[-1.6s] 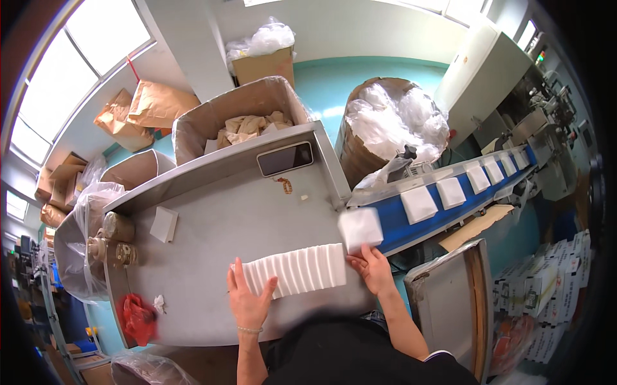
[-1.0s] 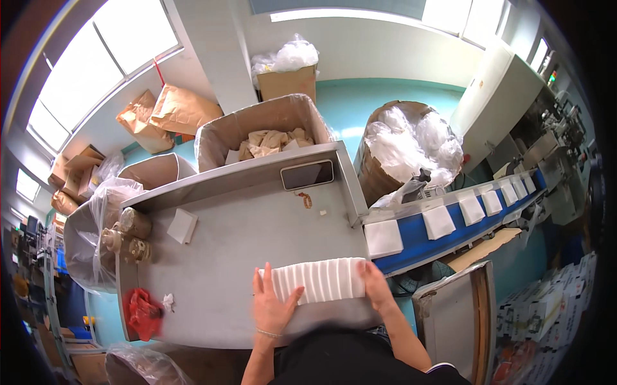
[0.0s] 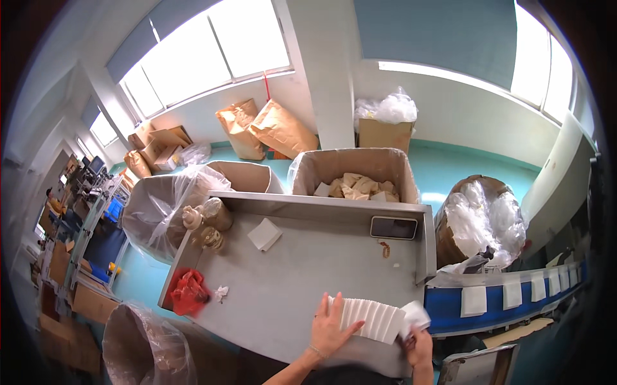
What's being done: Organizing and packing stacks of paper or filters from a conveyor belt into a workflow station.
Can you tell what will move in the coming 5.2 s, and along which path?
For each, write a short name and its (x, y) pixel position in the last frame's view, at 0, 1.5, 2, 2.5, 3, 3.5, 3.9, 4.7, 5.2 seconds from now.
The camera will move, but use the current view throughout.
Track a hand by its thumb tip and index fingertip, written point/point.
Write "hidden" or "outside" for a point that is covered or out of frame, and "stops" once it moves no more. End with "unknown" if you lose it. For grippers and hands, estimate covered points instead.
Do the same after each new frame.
row of folded white napkins: (368, 320) (367, 312) (378, 317) (377, 316) (385, 318) (389, 322) (372, 317) (391, 325) (378, 322)
small white napkin stack: hidden (410, 316) (475, 299) (475, 299) (475, 299) hidden hidden hidden hidden
left hand: (363, 322)/(337, 296) (383, 333)/(375, 295) (382, 327)/(370, 296) (387, 335)/(378, 299) (390, 333)/(379, 297) (389, 333)/(375, 298) (382, 331)/(367, 295) (386, 330)/(369, 303) (385, 331)/(369, 307)
right hand: (413, 324)/(407, 321) (411, 320)/(407, 317) (403, 323)/(398, 319) (395, 321)/(392, 319) (399, 318)/(396, 316) (401, 320)/(399, 317) (396, 331)/(389, 329) (415, 321)/(409, 319) (407, 330)/(401, 326)

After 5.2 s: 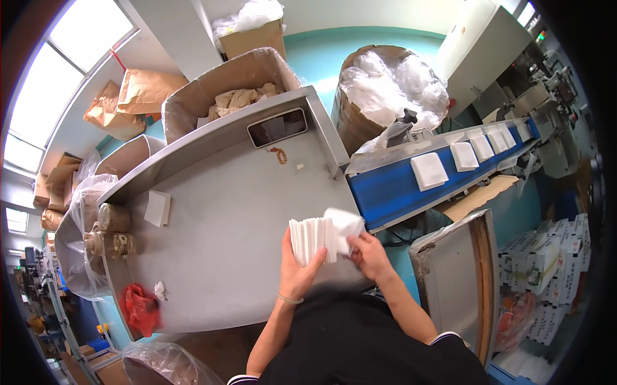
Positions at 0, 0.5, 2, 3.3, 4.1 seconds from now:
small white napkin stack: (344, 229) (402, 180) hidden hidden hidden
left hand: (324, 249)/(294, 227) (327, 250)/(302, 228) (284, 249)/(279, 239) (452, 348)/(469, 330) (447, 354)/(466, 338)
right hand: (351, 233)/(343, 230) (345, 236)/(337, 237) (369, 211)/(369, 208) (461, 383)/outside (450, 367)/(455, 365)

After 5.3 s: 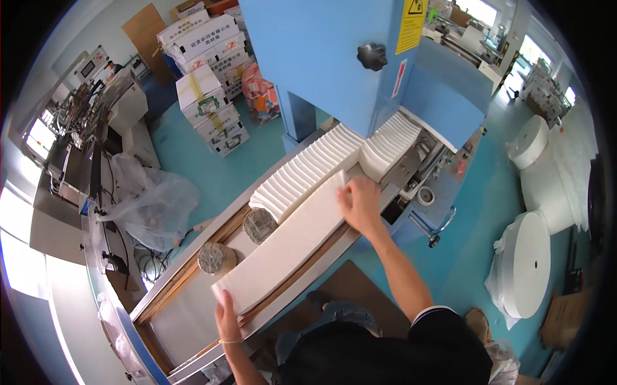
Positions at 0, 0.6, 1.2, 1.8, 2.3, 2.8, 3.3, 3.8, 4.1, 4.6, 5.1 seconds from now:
long row of folded white napkins: (284, 245) (212, 322) outside outside outside outside outside outside outside outside outside
small white napkin stack: hidden hidden hidden hidden hidden hidden hidden outside (166, 383) stops
left hand: (222, 294)/(230, 291) (178, 350)/(175, 346) outside outside outside outside outside outside outside outside outside
right hand: (340, 191)/(348, 189) (241, 299)/(253, 271) outside outside outside outside outside outside outside outside outside

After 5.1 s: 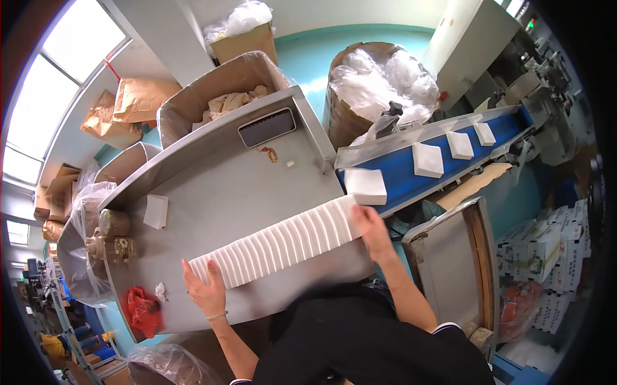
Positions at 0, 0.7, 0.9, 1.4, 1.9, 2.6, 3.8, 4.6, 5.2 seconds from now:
small white napkin stack: hidden hidden (351, 229) (368, 180) (368, 180) hidden hidden hidden hidden
small white napkin stack: hidden hidden hidden hidden hidden hidden hidden (354, 207) (385, 169)
left hand: (210, 262)/(183, 260) (212, 263)/(184, 262) (214, 262)/(186, 260) (220, 260)/(189, 257) (221, 258)/(194, 257) (223, 257)/(194, 255) (232, 254)/(202, 252) (237, 255)/(206, 253) (249, 257)/(210, 252)
right hand: (355, 209)/(349, 208) (335, 220)/(332, 219) (348, 230)/(343, 230) (352, 207)/(347, 207) (345, 212)/(343, 210) (337, 221)/(340, 223) (355, 216)/(348, 216) (355, 212)/(351, 208) (341, 218)/(335, 219)

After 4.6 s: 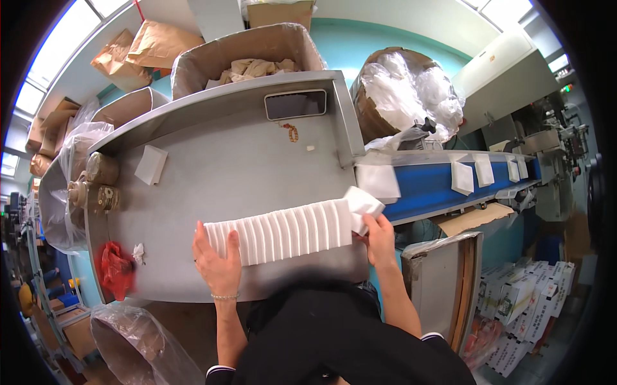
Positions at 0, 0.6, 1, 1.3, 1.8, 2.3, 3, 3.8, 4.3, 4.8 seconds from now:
long row of folded white napkins: (280, 234) (279, 232) (282, 232) (285, 230) (295, 228) (292, 228) (294, 229) (297, 229) stops
small white napkin stack: (362, 209) (403, 181) (403, 181) (403, 181) (403, 181) hidden hidden hidden hidden hidden
left hand: (232, 233)/(198, 223) (246, 237)/(204, 224) (250, 236)/(208, 221) (250, 234)/(209, 219) (255, 235)/(214, 218) (257, 234)/(214, 218) (265, 238)/(223, 220) (274, 237)/(231, 219) (279, 238)/(235, 218) (284, 240)/(240, 217)
right hand: (362, 214)/(357, 209) (348, 217)/(340, 216) (352, 228)/(344, 228) (355, 218)/(348, 216) (370, 211)/(361, 211) (354, 216)/(348, 218) (371, 215)/(364, 213) (354, 221)/(346, 221) (360, 217)/(355, 214) (342, 225)/(340, 219)

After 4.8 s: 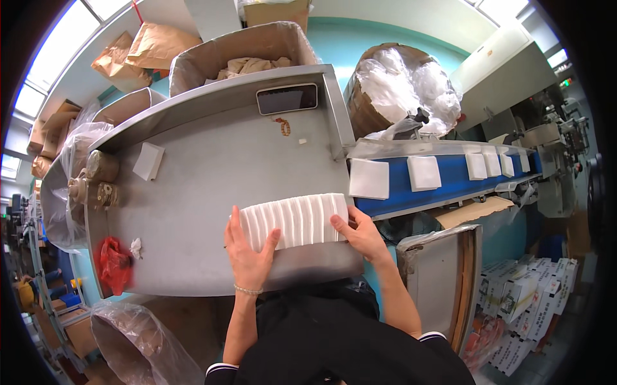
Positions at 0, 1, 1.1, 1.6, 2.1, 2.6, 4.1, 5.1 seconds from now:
long row of folded white napkins: (294, 221) (290, 221) (292, 221) (294, 218) (296, 217) (299, 216) (307, 216) (315, 212)
small white napkin stack: hidden hidden hidden (345, 221) (400, 174) hidden hidden hidden
small white napkin stack: hidden hidden hidden hidden (344, 219) (393, 177) hidden hidden
left hand: (277, 231)/(234, 208) (272, 225)/(246, 212) (278, 226)/(250, 210) (291, 231)/(258, 210) (299, 231)/(264, 208) (305, 232)/(266, 206) (317, 232)/(281, 202) (326, 229)/(289, 200)

